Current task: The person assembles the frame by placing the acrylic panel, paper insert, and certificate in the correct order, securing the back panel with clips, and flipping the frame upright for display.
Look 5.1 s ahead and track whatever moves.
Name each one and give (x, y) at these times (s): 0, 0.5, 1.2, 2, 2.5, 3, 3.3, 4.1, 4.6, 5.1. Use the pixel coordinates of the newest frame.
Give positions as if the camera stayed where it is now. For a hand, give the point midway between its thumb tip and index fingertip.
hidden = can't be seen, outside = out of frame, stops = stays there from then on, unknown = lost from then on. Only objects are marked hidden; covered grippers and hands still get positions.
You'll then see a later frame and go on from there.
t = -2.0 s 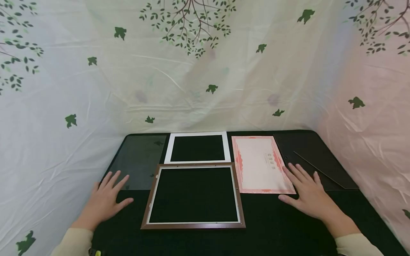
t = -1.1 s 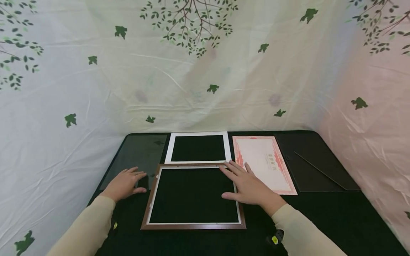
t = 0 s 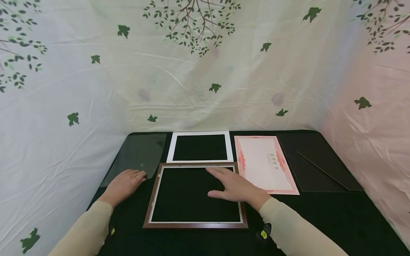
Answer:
clear acrylic panel: (136, 158) (141, 164) (147, 168) (162, 167) (178, 169) (196, 164) (213, 165) (215, 176) (214, 177) (207, 164)
left hand: (147, 177) (159, 179) (167, 186) (156, 180) (152, 169) (156, 161) (162, 162) (180, 176) (181, 179) (179, 175)
right hand: (208, 181) (179, 178) (171, 177) (191, 173) (211, 168) (241, 157) (256, 156) (256, 160) (255, 159) (244, 164)

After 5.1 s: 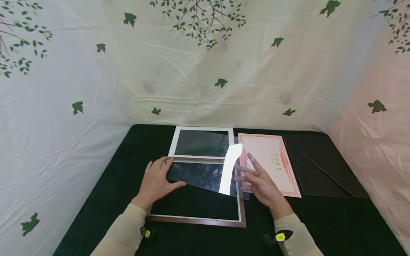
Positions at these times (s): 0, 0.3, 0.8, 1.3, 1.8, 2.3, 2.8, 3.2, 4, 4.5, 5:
clear acrylic panel: (209, 161) (208, 162) (203, 171) (201, 179) (199, 185) (198, 189) stops
left hand: (180, 170) (176, 171) (173, 174) (171, 180) (171, 183) stops
right hand: (247, 163) (246, 164) (241, 169) (237, 174) (235, 178) (234, 180) (232, 181) (232, 181) (236, 181) (235, 185) (228, 195)

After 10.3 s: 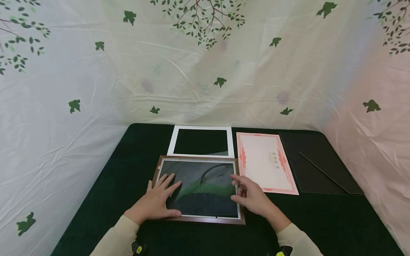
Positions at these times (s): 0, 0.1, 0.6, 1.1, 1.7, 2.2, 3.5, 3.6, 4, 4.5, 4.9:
right hand: (231, 186) (231, 187) (230, 191) (225, 193) (225, 193) (238, 176) (229, 148) (229, 148) (229, 148) (229, 146) (233, 141)

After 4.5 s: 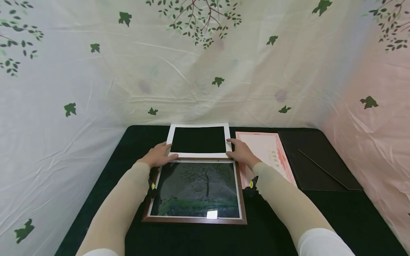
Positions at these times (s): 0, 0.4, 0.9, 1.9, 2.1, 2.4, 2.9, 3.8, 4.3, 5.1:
white paper mat insert: (199, 139) (200, 135) (205, 142) (204, 165) (205, 168) (207, 173) (203, 180) (197, 185) stops
left hand: (175, 149) (173, 147) (175, 156) (173, 182) (172, 184) (171, 185) (167, 184) (168, 183) (165, 182) (164, 180)
right hand: (227, 146) (230, 141) (240, 147) (237, 179) (238, 182) (240, 186) (237, 193) (234, 200) stops

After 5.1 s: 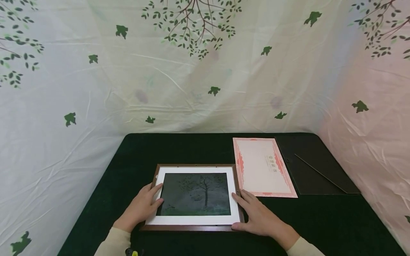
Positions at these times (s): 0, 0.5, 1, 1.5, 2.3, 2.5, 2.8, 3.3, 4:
clear acrylic panel: (195, 194) (194, 180) stops
white paper mat insert: (195, 194) (194, 180) stops
brown wooden picture frame: (195, 196) (194, 181) stops
left hand: (163, 191) (165, 176) (168, 178) (169, 180) (211, 183) (235, 184) (255, 189) stops
right hand: (232, 209) (229, 194) (227, 190) (228, 190) (276, 184) (278, 186) (278, 186) (278, 187) (286, 181)

